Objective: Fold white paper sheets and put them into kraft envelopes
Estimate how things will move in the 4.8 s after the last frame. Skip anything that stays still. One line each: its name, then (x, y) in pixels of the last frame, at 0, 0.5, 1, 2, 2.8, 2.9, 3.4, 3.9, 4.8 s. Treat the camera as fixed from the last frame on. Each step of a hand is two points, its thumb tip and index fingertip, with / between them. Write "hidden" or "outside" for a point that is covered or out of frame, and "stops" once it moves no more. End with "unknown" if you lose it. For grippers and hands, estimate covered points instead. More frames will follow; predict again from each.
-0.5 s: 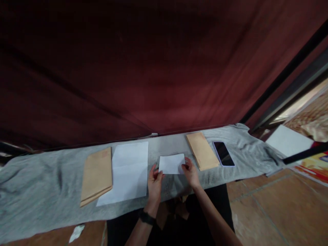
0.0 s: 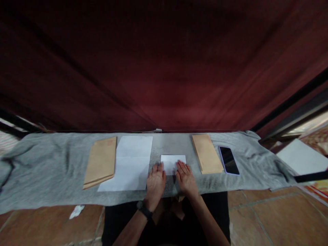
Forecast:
left hand: (162, 171)/(163, 164) (174, 169)/(172, 159) (166, 169)/(166, 157) (172, 170)/(165, 157) (175, 177)/(176, 166) (177, 180)/(177, 167) (175, 169)/(176, 159) (175, 169)/(174, 158) (183, 178)/(184, 167)
right hand: (178, 173)/(176, 163) (179, 174)/(176, 163) (172, 171)/(170, 163) (180, 162)/(182, 153) (179, 176)/(175, 167) (180, 176)/(176, 166) (181, 178)/(179, 167) (180, 169)/(180, 160) (186, 168)/(184, 158)

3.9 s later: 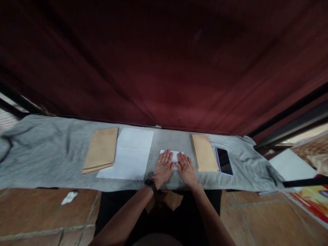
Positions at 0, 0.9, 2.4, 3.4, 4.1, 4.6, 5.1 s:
left hand: (172, 164)/(173, 154) (180, 173)/(182, 163) (176, 166)/(177, 154) (164, 164)/(161, 153) (161, 162)/(163, 157) (161, 163)/(162, 160) (165, 161)/(164, 157)
right hand: (177, 164)/(177, 156) (183, 164)/(182, 154) (177, 166)/(178, 156) (180, 165)/(184, 155) (180, 165)/(184, 156) (182, 165)/(184, 156) (176, 172)/(175, 160)

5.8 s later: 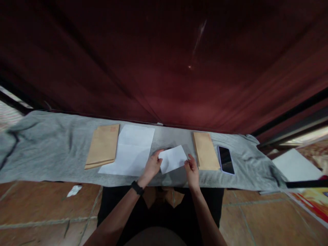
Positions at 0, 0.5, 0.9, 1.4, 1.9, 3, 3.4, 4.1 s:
folded white paper: (173, 159) (171, 159) (170, 158) (170, 158) (170, 159) (172, 158) (170, 153) (172, 158)
left hand: (161, 160)/(163, 150) (165, 157)/(167, 149) (172, 163)/(172, 153) (165, 163)/(163, 152) (183, 164)/(180, 154) (176, 166)/(173, 152) (168, 155)/(174, 154) (160, 162)/(162, 154)
right hand: (186, 162)/(188, 156) (173, 165)/(171, 157) (175, 161)/(175, 152) (181, 159)/(182, 150) (183, 160)/(182, 152) (183, 157)/(182, 160) (182, 158)/(179, 157) (185, 162)/(184, 157)

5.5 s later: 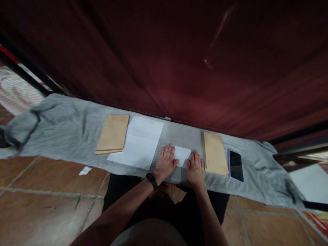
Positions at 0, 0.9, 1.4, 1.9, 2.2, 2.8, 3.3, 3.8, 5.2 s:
kraft envelope: (113, 133) (113, 133) (113, 133) (111, 133) (107, 134) (128, 142) (136, 144) (145, 147) (157, 165)
left hand: (177, 160)/(174, 147) (174, 161)/(171, 149) (129, 142)/(117, 133) (115, 144)/(99, 138) (104, 143)/(90, 139) (135, 153)/(130, 152) (146, 153)/(137, 156) (154, 160)/(146, 161) (157, 176)/(166, 157)
right hand: (189, 162)/(192, 152) (179, 160)/(180, 151) (179, 161)/(181, 151) (179, 161)/(180, 152) (179, 162)/(179, 153) (179, 160)/(181, 151) (173, 161)/(174, 152) (174, 157)/(174, 151) (177, 171)/(174, 169)

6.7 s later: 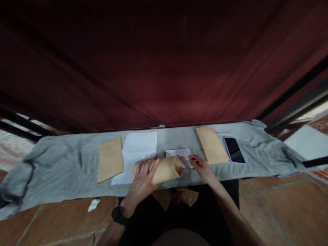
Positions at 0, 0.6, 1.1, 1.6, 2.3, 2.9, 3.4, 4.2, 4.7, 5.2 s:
kraft envelope: (157, 171) (149, 169) (148, 168) (149, 168) (160, 168) (162, 167) (173, 150) (180, 151) (177, 151) (177, 152)
left hand: (158, 180)/(159, 160) (153, 178)/(151, 157) (153, 178)/(150, 157) (153, 178)/(152, 157) (163, 180)/(163, 158) (164, 176)/(166, 157) (167, 166)/(166, 162) (178, 162)/(176, 157) (170, 161)/(168, 152) (182, 142)/(181, 134)
right hand: (189, 162)/(187, 159) (187, 160)/(190, 159) (195, 159)/(194, 159) (193, 161)/(194, 165) (180, 168)/(176, 170) (181, 166)/(181, 159) (188, 159)/(187, 158) (187, 165)/(188, 168) (191, 167)/(187, 161) (188, 168)/(184, 161)

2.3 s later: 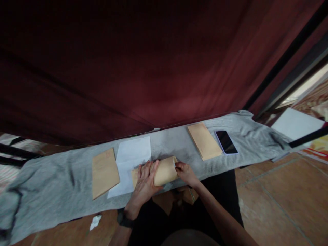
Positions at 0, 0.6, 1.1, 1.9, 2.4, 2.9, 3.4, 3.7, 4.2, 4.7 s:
kraft envelope: (155, 173) (157, 172) (166, 152) (174, 152) (171, 152) stops
left hand: (160, 183)/(157, 162) (161, 180)/(159, 161) (161, 169)/(161, 166) (173, 163)/(171, 158) (166, 163)/(163, 154) (175, 142)/(174, 135) (180, 153)/(181, 145) (180, 166)/(183, 157) (172, 175)/(176, 169) (169, 171)/(173, 169)
right hand: (175, 169)/(172, 172) (176, 167)/(176, 160) (181, 159)/(181, 158) (182, 165)/(183, 168) (186, 166)/(182, 161) (184, 168)/(179, 162) (184, 169)/(179, 163) (185, 169)/(180, 163) (184, 169)/(181, 167) (179, 174)/(173, 169)

